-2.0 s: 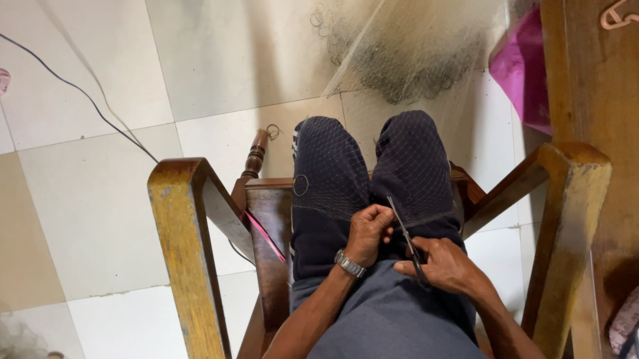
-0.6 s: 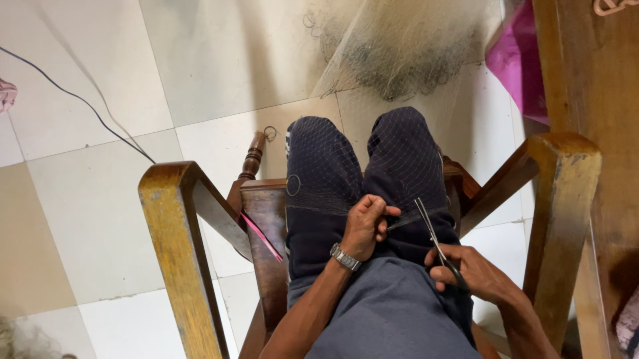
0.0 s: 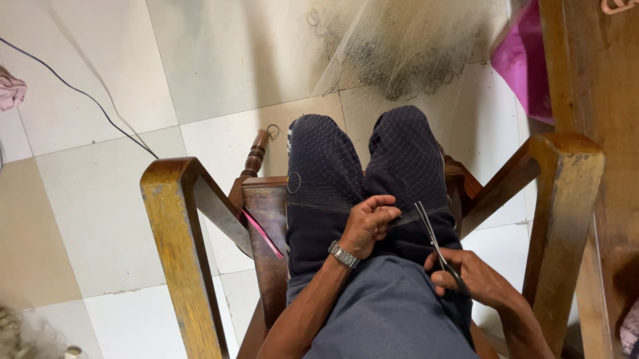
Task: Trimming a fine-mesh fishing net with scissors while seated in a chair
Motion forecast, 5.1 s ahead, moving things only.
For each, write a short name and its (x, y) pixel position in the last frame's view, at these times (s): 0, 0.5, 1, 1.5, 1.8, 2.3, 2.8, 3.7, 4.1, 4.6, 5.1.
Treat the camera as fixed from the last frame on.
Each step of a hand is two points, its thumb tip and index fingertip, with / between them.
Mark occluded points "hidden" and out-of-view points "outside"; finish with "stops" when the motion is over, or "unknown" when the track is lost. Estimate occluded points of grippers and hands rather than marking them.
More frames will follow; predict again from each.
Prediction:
black-handled metal scissors: (435, 244) (436, 247) (432, 245) (415, 233) (412, 231) (442, 241) (438, 228) (430, 223) (427, 221) (428, 222) (451, 233)
fine-mesh fishing net: (386, 127) (385, 127) (384, 129) (380, 127) (378, 127) (381, 129) (376, 129) (372, 128) (371, 128) (372, 129) (379, 129)
left hand: (398, 212)/(395, 202) (384, 206)/(382, 210) (387, 209)/(385, 211) (386, 210)/(385, 209) (385, 210)/(384, 209) (384, 209)/(381, 212) (384, 212)/(382, 214) (383, 212)/(383, 217) (383, 212)/(383, 217) (382, 213)/(382, 217) (397, 221)/(394, 213)
right hand: (427, 274)/(428, 276) (427, 277)/(427, 276) (425, 278)/(433, 278) (406, 260)/(412, 260) (405, 259)/(412, 259) (439, 277)/(455, 261) (446, 264)/(470, 243) (435, 256)/(459, 237) (435, 248)/(452, 233) (436, 253)/(451, 235) (446, 266)/(457, 257)

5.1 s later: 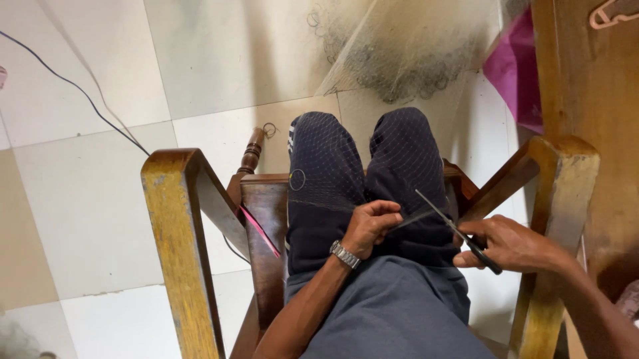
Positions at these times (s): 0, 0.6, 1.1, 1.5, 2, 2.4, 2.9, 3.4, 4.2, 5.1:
black-handled metal scissors: (456, 230) (460, 244) (450, 250) (440, 257) (432, 257) (433, 255) (431, 242) (428, 238) (432, 246) (430, 237)
right hand: (452, 262)/(462, 253) (453, 278)/(452, 272) (442, 280)/(438, 275) (434, 286)/(433, 287) (427, 286)/(423, 287) (424, 286)/(432, 285) (421, 273)/(447, 250) (436, 265)/(437, 242) (425, 278)/(450, 256) (445, 266)/(440, 243)

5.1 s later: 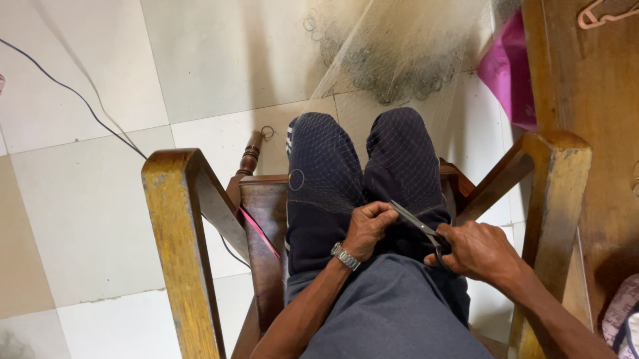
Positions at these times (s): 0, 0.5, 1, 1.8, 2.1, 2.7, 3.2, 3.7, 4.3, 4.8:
black-handled metal scissors: (428, 232) (436, 237) (430, 248) (419, 241) (430, 248) (442, 251) (436, 248) (426, 238) (430, 236) (452, 244)
right hand: (443, 260)/(438, 238) (428, 268)/(450, 250) (423, 274)/(425, 279) (410, 264)/(417, 272) (431, 274)/(421, 277) (437, 280)/(433, 283) (425, 278)/(447, 268) (416, 269)/(440, 253) (425, 262)/(442, 250) (442, 273)/(445, 269)

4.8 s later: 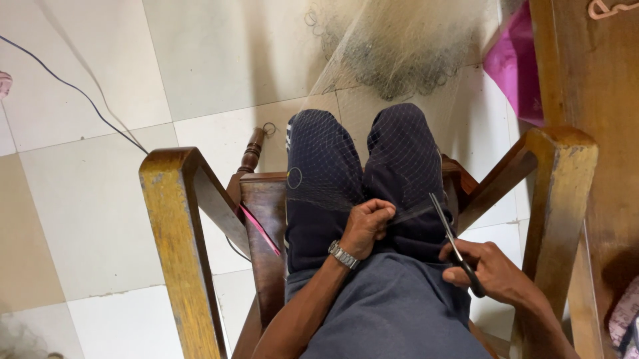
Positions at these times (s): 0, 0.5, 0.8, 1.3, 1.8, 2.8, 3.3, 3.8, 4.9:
black-handled metal scissors: (452, 242) (440, 234) (438, 231) (433, 235) (433, 242) (434, 244) (417, 239) (410, 231) (437, 238)
left hand: (394, 211)/(393, 212) (370, 209)/(366, 201) (365, 206)/(365, 205) (386, 206)/(381, 199) (389, 203)/(390, 204) (391, 207)/(385, 200) (391, 204)/(383, 198) (386, 203)/(379, 196) (381, 210)/(380, 198)
right hand: (441, 272)/(445, 268) (434, 266)/(429, 260) (430, 261)/(425, 257) (425, 266)/(420, 262) (427, 273)/(421, 271) (427, 273)/(423, 274) (410, 265)/(416, 273) (401, 261)/(406, 260) (425, 265)/(420, 259)

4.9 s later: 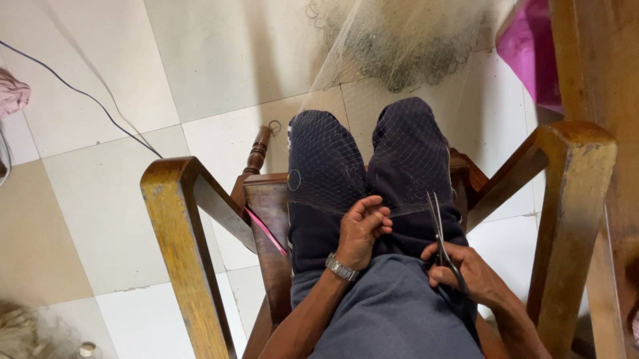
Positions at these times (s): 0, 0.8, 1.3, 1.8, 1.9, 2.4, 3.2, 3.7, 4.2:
black-handled metal scissors: (440, 241) (440, 245) (441, 252) (439, 262) (439, 262) (437, 255) (435, 258) (426, 256) (416, 249)
left hand: (383, 213)/(382, 200) (383, 221)/(383, 209) (385, 229)/(384, 219) (388, 224)/(388, 217) (389, 223)/(391, 216) (404, 228)/(399, 217) (405, 219)/(402, 218) (393, 216)/(393, 221) (392, 215)/(391, 223)
right hand: (428, 270)/(424, 262) (427, 273)/(424, 269) (433, 286)/(430, 279) (436, 292)/(430, 293) (436, 292)/(430, 293) (433, 287)/(428, 289) (430, 289)/(428, 290) (422, 290)/(426, 290) (406, 278)/(417, 284)

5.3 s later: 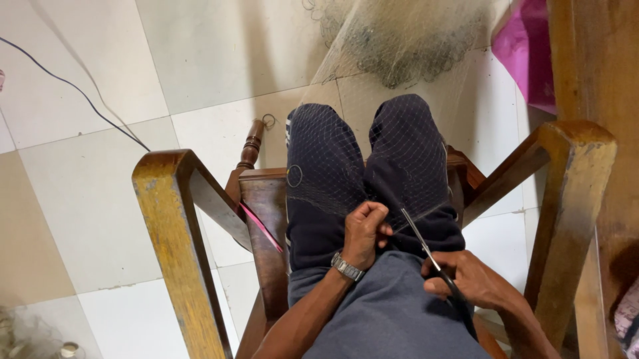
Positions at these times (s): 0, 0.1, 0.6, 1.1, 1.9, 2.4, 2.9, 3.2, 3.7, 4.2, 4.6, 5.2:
black-handled metal scissors: (428, 252) (428, 252) (428, 239) (430, 231) (428, 228) (429, 229) (425, 226) (429, 228) (443, 226) (418, 220) (422, 209) (437, 198)
left hand: (386, 209)/(386, 213) (385, 206)/(385, 212) (384, 205)/(385, 210) (385, 205)/(387, 210) (385, 208)/(388, 209) (384, 207)/(386, 209) (385, 208)/(387, 209) (384, 208)/(386, 209) (378, 220)/(374, 205) (367, 214)/(366, 209) (355, 184)/(361, 185) (365, 200)/(364, 200)
right hand: (421, 282)/(424, 282) (420, 282)/(427, 283) (430, 276)/(448, 245) (450, 250)/(460, 240) (447, 239)/(456, 237) (452, 243)/(454, 232) (447, 238)/(456, 235) (446, 241)/(455, 235) (434, 262)/(453, 250) (406, 254)/(402, 240) (409, 245)/(405, 230) (420, 228)/(414, 216)

